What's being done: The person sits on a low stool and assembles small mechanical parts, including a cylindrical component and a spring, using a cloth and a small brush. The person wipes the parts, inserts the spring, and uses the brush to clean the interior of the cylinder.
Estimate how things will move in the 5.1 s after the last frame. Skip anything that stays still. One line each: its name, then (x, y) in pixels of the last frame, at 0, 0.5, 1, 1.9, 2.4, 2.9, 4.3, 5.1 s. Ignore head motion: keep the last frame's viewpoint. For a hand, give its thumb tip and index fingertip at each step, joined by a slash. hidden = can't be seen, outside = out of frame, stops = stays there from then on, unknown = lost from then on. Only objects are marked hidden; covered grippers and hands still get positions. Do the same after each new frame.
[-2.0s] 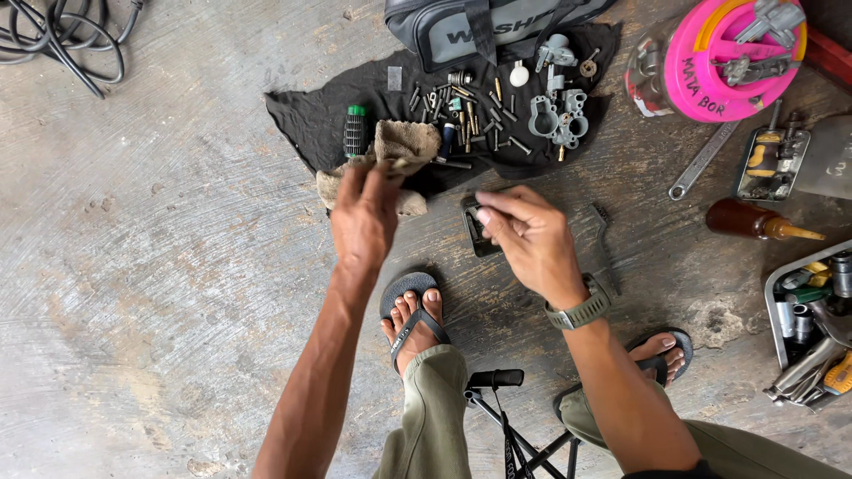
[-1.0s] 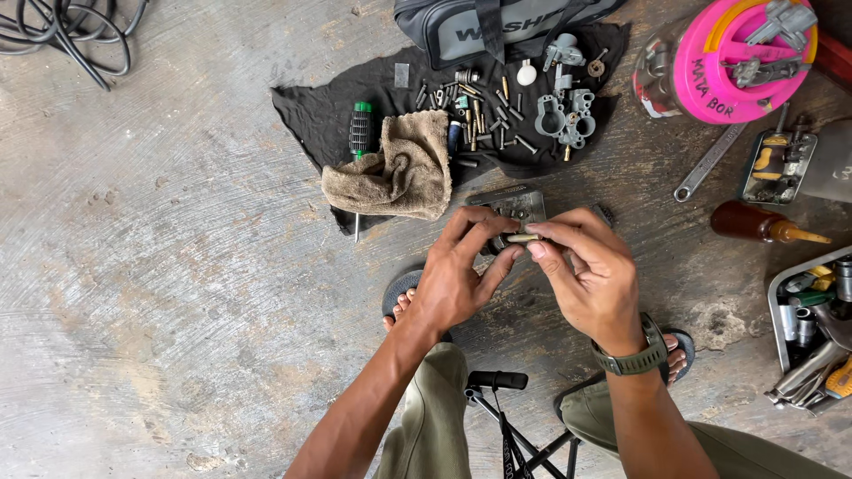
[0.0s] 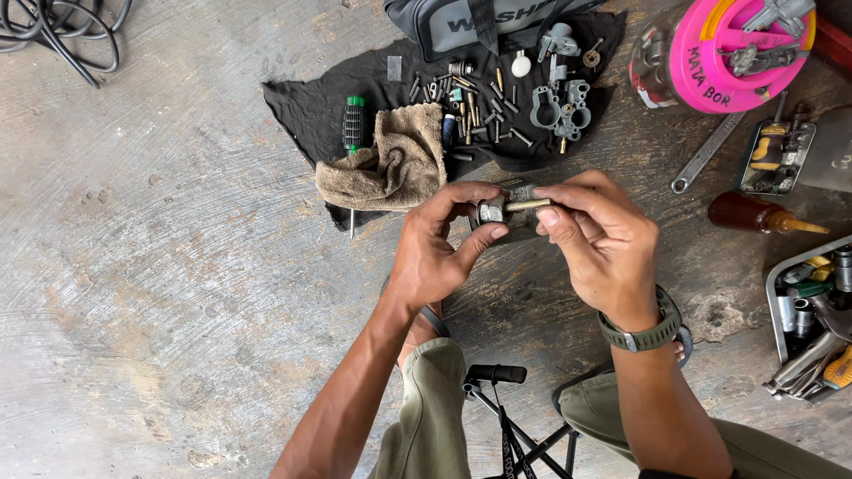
brass-colored bolt with steel nuts: (510, 208) (513, 207) (517, 203) (513, 208) (509, 211) (505, 216) (500, 227) (498, 216)
small metal sleeve nut: hidden hidden (542, 204) (526, 212) (526, 217) (535, 216) (514, 238) hidden
left hand: (505, 229)/(497, 189) (500, 235)/(493, 193) (498, 232)/(492, 199) (495, 233)/(489, 198) (499, 240)/(490, 203) (497, 235)/(486, 202) (500, 247)/(492, 212) (493, 235)/(486, 208)
right hand: (547, 206)/(539, 195) (547, 200)/(540, 190) (551, 201)/(535, 182) (524, 219)/(539, 169) (520, 226)/(537, 177) (525, 224)/(534, 191) (503, 242)/(533, 215) (501, 231)/(525, 190)

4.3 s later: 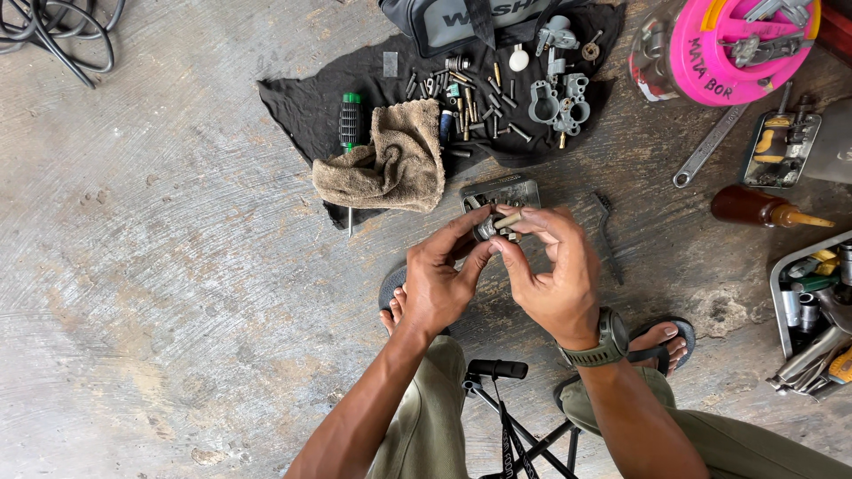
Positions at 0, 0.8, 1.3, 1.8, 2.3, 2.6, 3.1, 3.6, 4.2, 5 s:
brass-colored bolt with steel nuts: (497, 225) (495, 213) (473, 237) (401, 223) (410, 219) (415, 222) (419, 223) stops
small metal sleeve nut: (510, 236) hidden hidden hidden hidden (604, 202) hidden hidden hidden hidden
left hand: (497, 245)/(488, 210) (490, 232)/(483, 206) (465, 257)/(466, 227) (413, 240)/(399, 217) (427, 236)/(411, 212) (431, 239)/(415, 215) (433, 240)/(418, 215) stops
right hand: (499, 240)/(529, 212) (498, 228)/(522, 186) (472, 255)/(489, 215) (620, 195)/(617, 183) (633, 190)/(625, 180) (613, 196)/(605, 191) (589, 202)/(586, 199) (586, 205)/(580, 202) (531, 209)/(533, 207) (515, 201)/(522, 200)

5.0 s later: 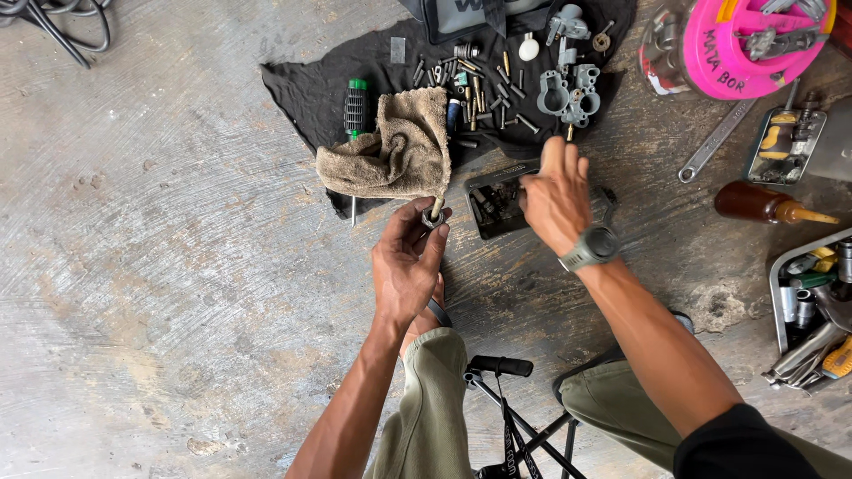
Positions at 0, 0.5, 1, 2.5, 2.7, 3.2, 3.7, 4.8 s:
brass-colored bolt with steel nuts: (434, 213) (484, 238) (488, 304) (476, 267) (477, 267) (479, 280) (490, 301) hidden
small metal sleeve nut: hidden (638, 228) (606, 227) hidden (612, 226) hidden hidden hidden
small round metal bushing: hidden (550, 237) (566, 249) (539, 263) (536, 266) (540, 257) (534, 248) (569, 186)
left hand: (445, 232)/(433, 203) (495, 255)/(491, 220) (563, 273)/(558, 243) (531, 268)/(532, 257) (526, 271)/(525, 265) (545, 262)/(532, 251) (531, 253)/(529, 242) (451, 143)/(454, 130)
right hand: (523, 193)/(530, 192) (542, 251)/(547, 218) (579, 254)/(547, 231) (551, 267)/(547, 246) (547, 271)/(541, 251) (557, 259)/(549, 246) (542, 253)/(535, 250) (576, 196)/(574, 192)

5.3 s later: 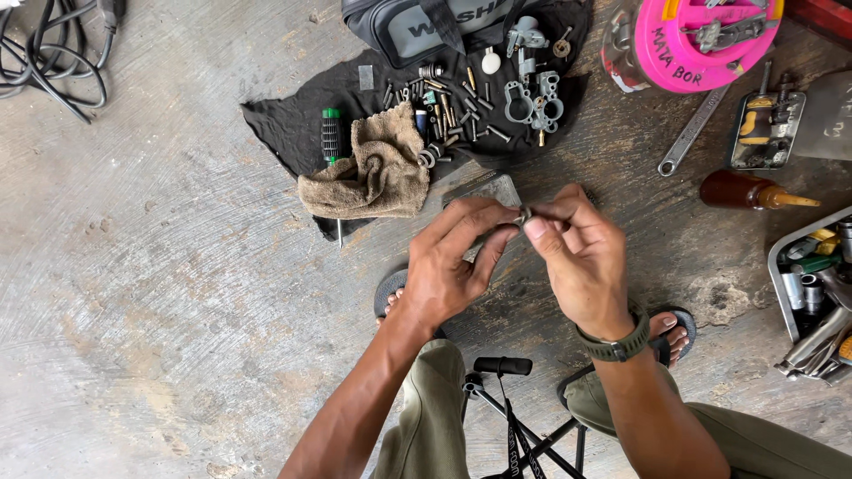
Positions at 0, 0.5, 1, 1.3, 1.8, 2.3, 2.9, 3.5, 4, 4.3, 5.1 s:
small round metal bushing: (523, 216) (516, 234) (509, 252) (504, 257) (500, 257) (494, 258) (494, 260) (501, 257) (492, 263) (493, 268) (501, 266)
left hand: (515, 231)/(521, 214) (508, 242)/(511, 226) (495, 248)/(502, 262) (489, 247)/(496, 276) (489, 252)/(492, 259) (485, 252)/(488, 259) (482, 243)/(482, 272) (484, 247)/(478, 277) (487, 271)/(486, 268) (488, 275)/(487, 268) (493, 255)/(488, 278)
right hand: (531, 223)/(524, 217) (525, 241)/(531, 247) (510, 256)/(519, 245) (504, 267)/(515, 254) (499, 266)/(510, 251) (494, 267)/(505, 256) (494, 267)/(502, 253) (505, 263)/(513, 256) (505, 260)/(497, 271) (504, 261)/(506, 281) (502, 275)/(508, 264)

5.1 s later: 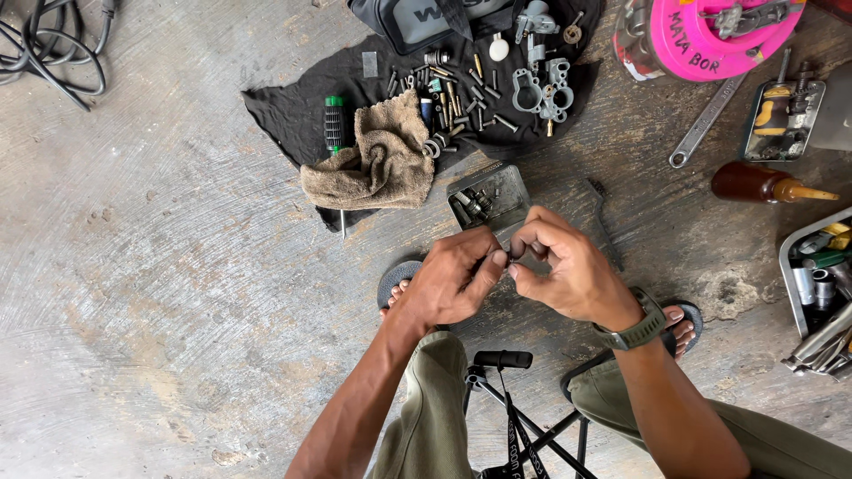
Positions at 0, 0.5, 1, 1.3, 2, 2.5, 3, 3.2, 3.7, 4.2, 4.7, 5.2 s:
small round metal bushing: (509, 259) (507, 252) (501, 245) (501, 242) (503, 247) (501, 246) (500, 242) (502, 243) (503, 241) (502, 242) (493, 235) (503, 230)
left hand: (501, 249)/(494, 272) (495, 239)/(490, 269) (486, 234)/(487, 261) (486, 230)/(484, 260) (486, 229)/(489, 259) (485, 233)/(489, 255) (486, 229)/(494, 249) (487, 230)/(496, 247) (487, 229)/(499, 247) (492, 238)/(492, 243) (493, 236)/(482, 235) (503, 239)/(496, 235)
right hand: (508, 269)/(515, 258) (517, 246)/(510, 258) (513, 245)/(507, 248) (510, 249)/(508, 247) (510, 256)/(512, 244) (502, 260)/(511, 241) (509, 247)/(511, 247) (510, 254)/(513, 240) (514, 245)/(512, 242) (510, 249)/(511, 238) (525, 239)/(525, 229) (522, 227)/(526, 219)

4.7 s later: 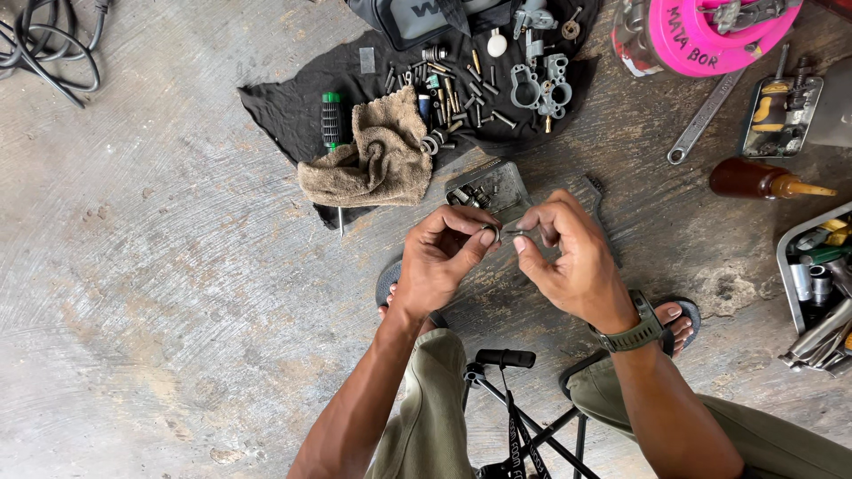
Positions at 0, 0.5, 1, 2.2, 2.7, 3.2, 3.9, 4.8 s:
brass-colored bolt with steel nuts: (433, 142) (433, 142) (433, 142) (414, 161) (476, 205) (482, 214) (473, 208) (420, 187)
small metal sleeve nut: hidden (547, 221) (563, 213) (573, 186) (564, 190) (557, 197) (582, 182) hidden
thin dark screw: (516, 233) (517, 217) (539, 204) (544, 175) (526, 179) (515, 191) (542, 180) hidden
small flat metal plate with hole: hidden hidden hidden (526, 189) (502, 185) (497, 203) (500, 195) (429, 195)
left hand: (491, 234)/(480, 232) (501, 237)/(494, 233) (469, 175)/(465, 172) (405, 173)/(412, 155) (479, 218)/(477, 180) (494, 228)/(493, 180) (492, 224)/(487, 180) (436, 201)/(430, 170)
right hand: (523, 236)/(523, 227) (520, 224)/(525, 217) (536, 215)/(541, 204) (534, 188)/(548, 175) (526, 195)/(541, 181) (522, 217)/(530, 204) (548, 194)/(543, 177) (515, 150)/(521, 143)

